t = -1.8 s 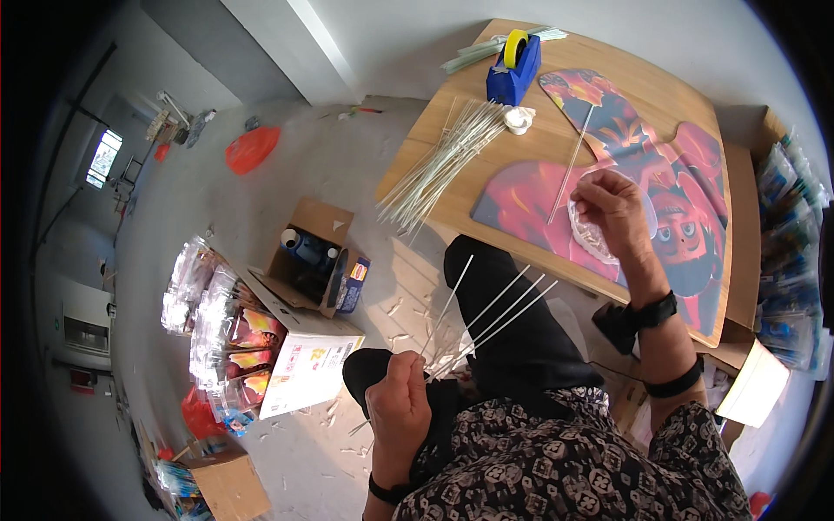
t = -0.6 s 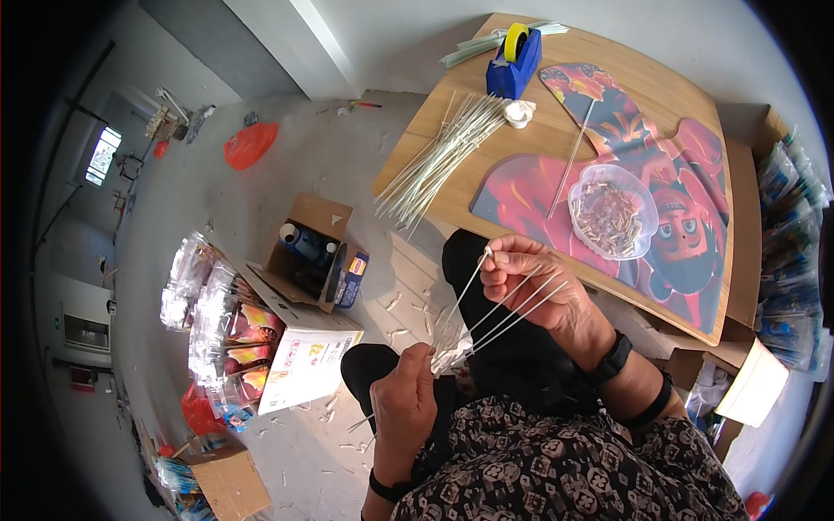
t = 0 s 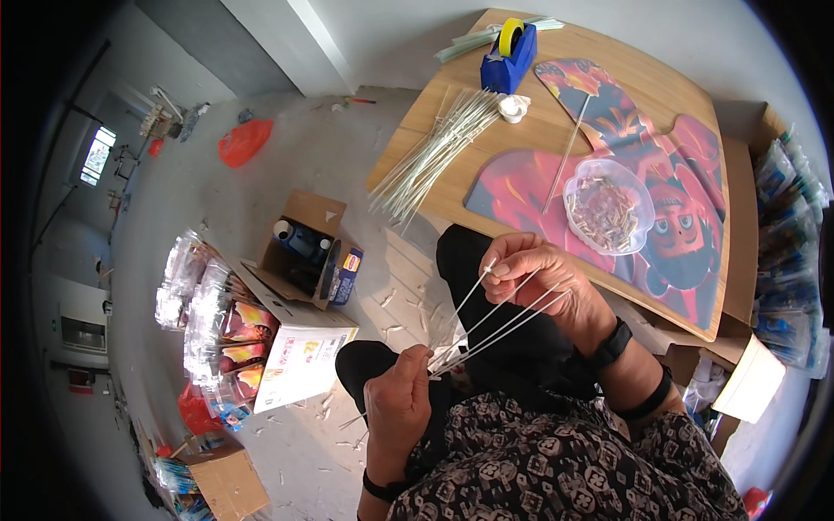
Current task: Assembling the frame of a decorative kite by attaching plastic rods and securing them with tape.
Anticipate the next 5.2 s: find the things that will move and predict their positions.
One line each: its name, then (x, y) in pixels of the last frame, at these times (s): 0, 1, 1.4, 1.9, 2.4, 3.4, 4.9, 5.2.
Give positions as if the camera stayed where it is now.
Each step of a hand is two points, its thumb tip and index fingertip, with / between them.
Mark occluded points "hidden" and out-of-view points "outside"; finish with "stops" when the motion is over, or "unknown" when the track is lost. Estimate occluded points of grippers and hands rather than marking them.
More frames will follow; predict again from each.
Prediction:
small bunch of thin white rods: (456, 346) (453, 228) (431, 137) hidden hidden hidden hidden hidden
pair of thin white rods: (567, 152) (567, 152) (567, 152) (567, 152) (562, 132) (506, 247) (467, 318) (477, 322)
left hand: (420, 358)/(423, 350) (429, 254)/(428, 256) (418, 146)/(414, 149) (514, 151)/(508, 148) (551, 144)/(547, 143) (479, 272)/(481, 268) (442, 347)/(442, 343) (449, 343)/(448, 341)
right hand: (502, 270)/(495, 263) (522, 220)/(510, 224) (535, 267)/(526, 264) (537, 275)/(526, 275) (579, 268)/(575, 275) (567, 207)/(568, 206) (584, 205)/(574, 206) (543, 229)/(545, 244)

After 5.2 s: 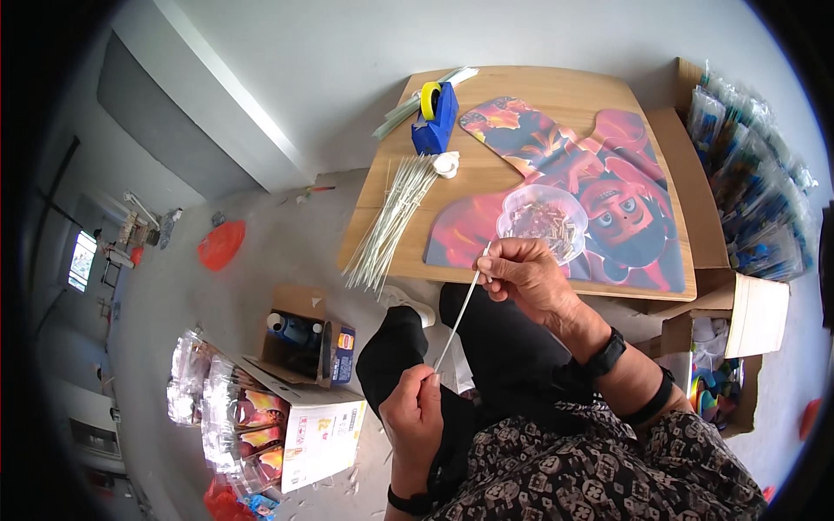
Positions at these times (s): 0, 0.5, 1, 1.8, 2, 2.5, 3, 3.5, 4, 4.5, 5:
pair of thin white rods: (446, 349) (448, 350) (441, 336) (433, 337) (427, 340) (435, 338) (430, 340) (435, 337) (436, 337) (437, 337) (439, 329)
tiny rod connector: hidden hidden hidden hidden (462, 292) (465, 269) (473, 268) stops
left hand: (433, 377)/(432, 375) (434, 373)/(437, 380) (434, 361)/(440, 368) (432, 357)/(439, 362) (424, 359)/(429, 362) (430, 360)/(432, 364) (424, 361)/(427, 362) (429, 359)/(430, 362) stops
right hand: (480, 259)/(486, 271) (474, 258)/(485, 273) (457, 271)/(467, 283) (442, 303)/(452, 310) (465, 277)/(456, 279) (471, 272)/(462, 275) (484, 266)/(475, 263) stops

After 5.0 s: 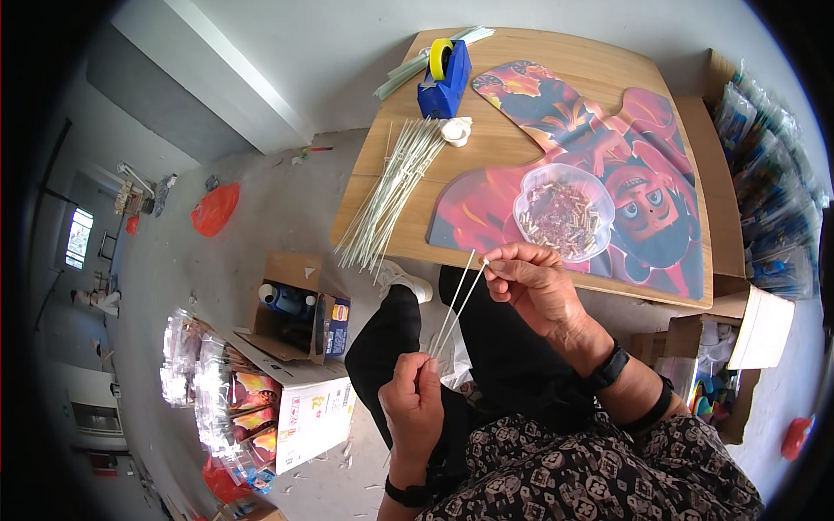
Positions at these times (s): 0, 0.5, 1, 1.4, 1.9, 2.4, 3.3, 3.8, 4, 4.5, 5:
pair of thin white rods: (440, 339) (449, 368) (444, 362) (444, 359) (432, 363) (435, 350) (436, 348) (433, 348) (431, 350) (434, 356) (441, 352)
tiny rod connector: (486, 262) (479, 295) (472, 328) (469, 327) (454, 336) (458, 327) (456, 340) (453, 338) (453, 338) (456, 345) hidden
tiny rod connector: hidden hidden hidden hidden hidden hidden (476, 235) (462, 256) (463, 259) (474, 267) (448, 335)
left hand: (433, 364)/(432, 366) (451, 359)/(446, 359) (442, 356)/(438, 356) (443, 354)/(438, 356) (432, 366)/(431, 366) (424, 370)/(424, 374) (425, 374)/(426, 362) (423, 372)/(422, 359) (422, 372)/(422, 359) (423, 375)/(426, 362) (434, 370)/(441, 370)
right hand: (495, 263)/(489, 260) (513, 290)/(512, 287) (543, 213)/(544, 211) (562, 214)/(563, 210) (551, 214)/(553, 214) (533, 219)/(533, 220) (490, 237)/(487, 229) (472, 262)/(465, 249) (473, 264)/(469, 252) (484, 265)/(479, 257) (473, 345)/(453, 329)

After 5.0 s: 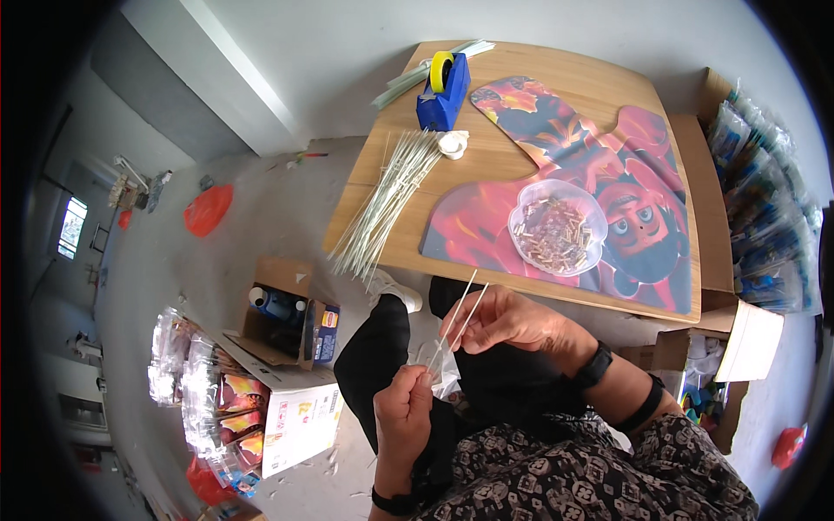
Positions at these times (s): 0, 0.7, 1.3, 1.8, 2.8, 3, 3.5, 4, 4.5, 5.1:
pair of thin white rods: (435, 357) (394, 256) (382, 201) hidden hidden hidden hidden hidden hidden hidden
left hand: (428, 375)/(435, 375) (389, 276)/(385, 281) (387, 213)/(383, 211) (404, 377)/(396, 363) (400, 348)/(399, 341) (397, 345)/(394, 337) (397, 348)/(396, 338) (338, 364)/(344, 354) (325, 293)/(320, 291) (452, 168)/(459, 136)
right hand: (467, 351)/(447, 335) (480, 289)/(470, 290) (490, 314)/(481, 316) (462, 338)/(459, 331) (484, 309)/(482, 305) (513, 294)/(514, 292) (496, 311)/(497, 304) (486, 327)/(486, 319) (498, 327)/(493, 315) (501, 348)/(496, 338)

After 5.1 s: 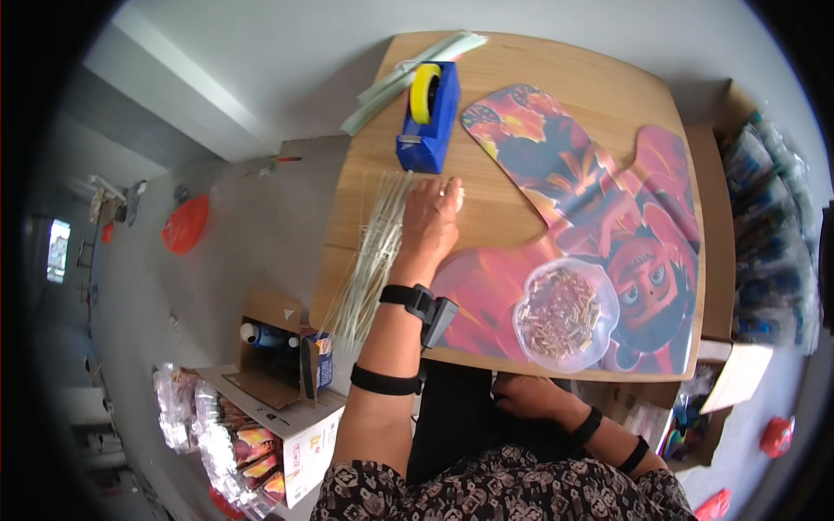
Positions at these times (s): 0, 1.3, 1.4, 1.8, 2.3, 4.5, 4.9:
large bundle of thin white rods: (371, 255) (371, 255) (371, 255) (371, 255) hidden (390, 238) (391, 248)
small white tape roll: (452, 195) (551, 278) (545, 279) (535, 146) (490, 60) (503, 40) (503, 40)
clear plastic bowl of connectors: (566, 314) (558, 310) (554, 310) (559, 159) (510, 61) (520, 46) (520, 46)
left hand: (448, 215)/(456, 178) (513, 325)/(506, 309) (512, 319)/(511, 304) (516, 173)/(518, 174) (495, 73)/(487, 76) (377, 285)/(360, 267) (378, 295)/(369, 289)
right hand: (502, 403)/(497, 392) (575, 465)/(571, 460) (577, 454)/(572, 450) (586, 425)/(581, 422) (604, 393)/(600, 391) (582, 419)/(586, 415) (510, 410)/(512, 404)

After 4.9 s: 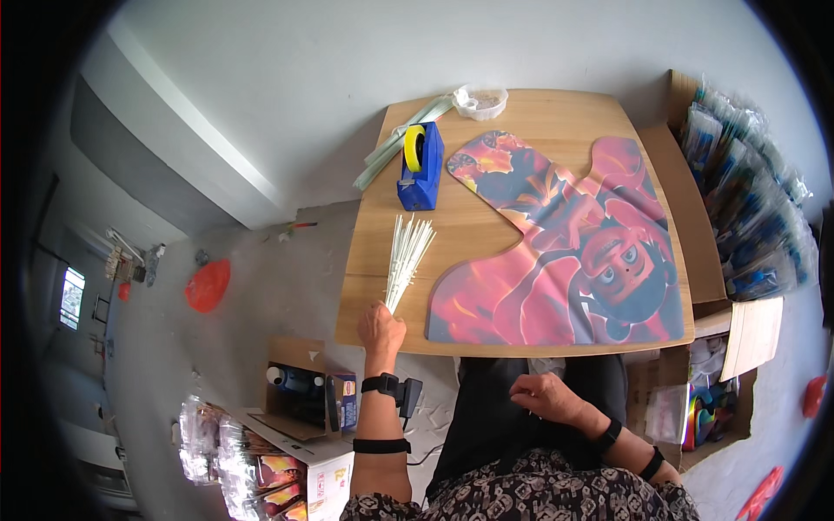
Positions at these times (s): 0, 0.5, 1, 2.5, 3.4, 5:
large bundle of thin white rods: (400, 276) (413, 266) (534, 232) (544, 145) (542, 190) (674, 164)
blue tape dispenser with yellow tape: (420, 167) (420, 167) (420, 167) (420, 167) (425, 162) (465, 148)
left hand: (392, 318)/(384, 314) (401, 321)/(395, 312) (527, 280)/(529, 266) (413, 206)/(386, 194) (429, 164)/(390, 141) (579, 270)/(607, 239)
right hand: (517, 398)/(519, 394) (492, 396)/(490, 392) (489, 331)/(486, 318) (508, 177)/(508, 178) (525, 260)/(524, 262) (670, 199)/(664, 204)

